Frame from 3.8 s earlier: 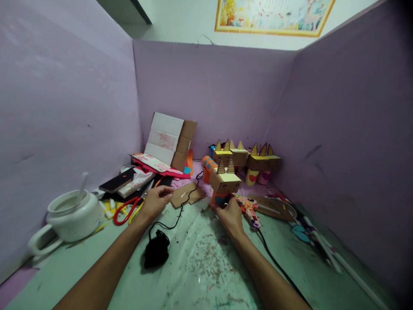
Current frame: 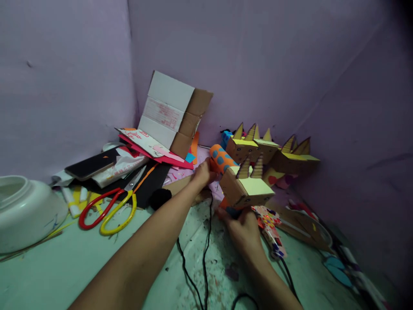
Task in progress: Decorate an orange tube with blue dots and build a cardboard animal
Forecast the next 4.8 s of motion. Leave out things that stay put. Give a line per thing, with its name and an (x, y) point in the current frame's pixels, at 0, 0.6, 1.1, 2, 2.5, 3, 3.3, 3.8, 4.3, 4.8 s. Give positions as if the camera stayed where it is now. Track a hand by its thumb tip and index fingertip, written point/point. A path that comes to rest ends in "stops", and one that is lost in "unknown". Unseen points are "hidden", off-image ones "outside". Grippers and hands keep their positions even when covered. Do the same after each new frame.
orange blue-dotted cardboard animal: (236, 179) (236, 180) (242, 192) (234, 204) (235, 204) (224, 196) (211, 186) (219, 187) (222, 194) (223, 193)
floral patterned hot glue gun: (269, 227) (269, 227) hidden hidden (311, 230) (317, 308) (217, 238) (198, 226) (195, 222) (197, 221)
left hand: (220, 175)/(215, 164) (218, 176)/(214, 164) (206, 185)/(203, 173) (190, 208)/(189, 192) (191, 210)/(190, 193) stops
right hand: (220, 207)/(221, 198) (220, 207)/(221, 202) (237, 243)/(236, 230) (270, 245)/(276, 254) (294, 229)/(299, 239) outside/(254, 308) (200, 274)/(210, 249) (185, 253)/(195, 236) (183, 246)/(194, 236) (184, 245)/(197, 231)

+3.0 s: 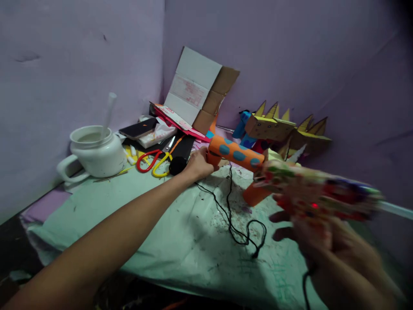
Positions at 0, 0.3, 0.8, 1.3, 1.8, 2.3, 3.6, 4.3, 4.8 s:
orange blue-dotted cardboard animal: (245, 158) (235, 149) (243, 149) (245, 153) (246, 153) (247, 152) (246, 154) (246, 161) (244, 161)
floral patterned hot glue gun: (313, 194) (246, 172) (231, 167) (226, 167) (226, 168) (243, 176) (236, 173) (305, 183) hidden
right hand: (274, 214)/(270, 207) (235, 189)/(239, 182) (222, 182)/(227, 176) (217, 182)/(224, 179) (217, 183)/(225, 176) (230, 191)/(238, 186) (226, 188)/(234, 182) (293, 182)/(290, 186) unknown

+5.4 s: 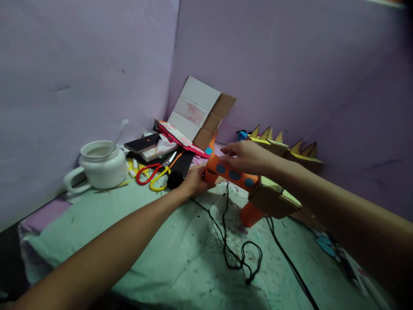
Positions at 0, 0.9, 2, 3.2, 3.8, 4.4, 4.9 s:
orange blue-dotted cardboard animal: (245, 181) (241, 185) (235, 182) stops
right hand: (223, 159)/(221, 158) (217, 167)/(218, 161) stops

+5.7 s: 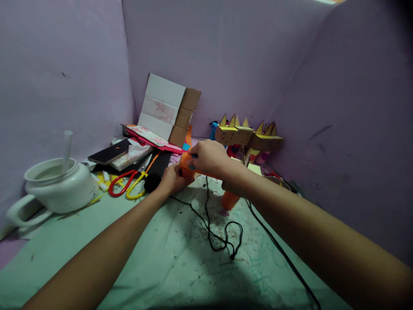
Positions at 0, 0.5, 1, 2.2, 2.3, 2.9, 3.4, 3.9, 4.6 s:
orange blue-dotted cardboard animal: (209, 174) (209, 173) (220, 170) (218, 143) (216, 141) (213, 146) (219, 146) stops
black yarn ball with loose strand: (152, 183) (152, 183) (152, 183) (152, 183) (152, 183) (152, 183) (152, 183) (152, 183) (162, 182)
left hand: (192, 179)/(188, 177) (192, 179)/(188, 176) (192, 179)/(188, 168) (201, 131)/(198, 129) (202, 133)/(200, 131) (199, 140)/(196, 140) (183, 152)/(183, 155) (209, 192)/(203, 197) (227, 210)/(214, 211)
right hand: (192, 162)/(194, 160) (189, 164)/(192, 157) (313, 189)/(310, 178) (220, 165)/(224, 159) (217, 164)/(221, 159) (213, 173)/(217, 164) (250, 200)/(245, 192) (243, 188)/(235, 181) (238, 201)/(216, 186)

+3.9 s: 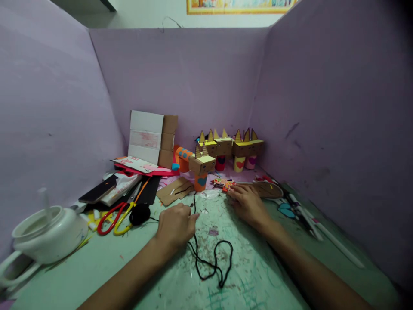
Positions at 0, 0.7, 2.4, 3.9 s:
orange blue-dotted cardboard animal: (198, 164) (198, 164) (193, 161) (188, 159)
left hand: (194, 214)/(190, 220) (195, 236)/(187, 238) (186, 172)/(184, 171) (186, 194)/(187, 191)
right hand: (231, 201)/(223, 195) (208, 224)/(193, 209) (193, 168)/(209, 156) (186, 165)/(204, 154)

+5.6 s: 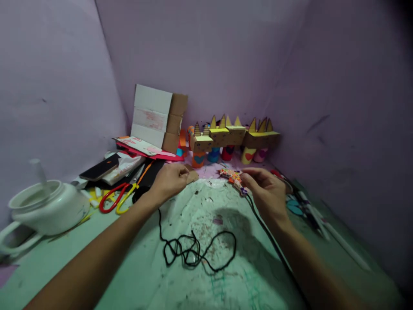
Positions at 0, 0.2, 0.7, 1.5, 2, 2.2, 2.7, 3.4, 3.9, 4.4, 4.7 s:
left hand: (189, 181)/(192, 186) (199, 219)/(201, 224) (189, 230)/(191, 238) (212, 195)/(215, 199) (221, 199)/(219, 197) (217, 196)/(209, 198) (214, 190)/(204, 192) (210, 186)/(202, 189) (211, 187)/(202, 190) (212, 187)/(203, 190) (218, 192)/(213, 197)
right hand: (239, 173)/(240, 170) (233, 186)/(230, 188) (218, 202)/(219, 205) (224, 191)/(215, 202) (222, 194)/(218, 198) (223, 192)/(218, 193) (218, 201)/(213, 203) (217, 208)/(212, 214) (217, 209)/(209, 213) (218, 209)/(215, 213) (227, 192)/(222, 196)

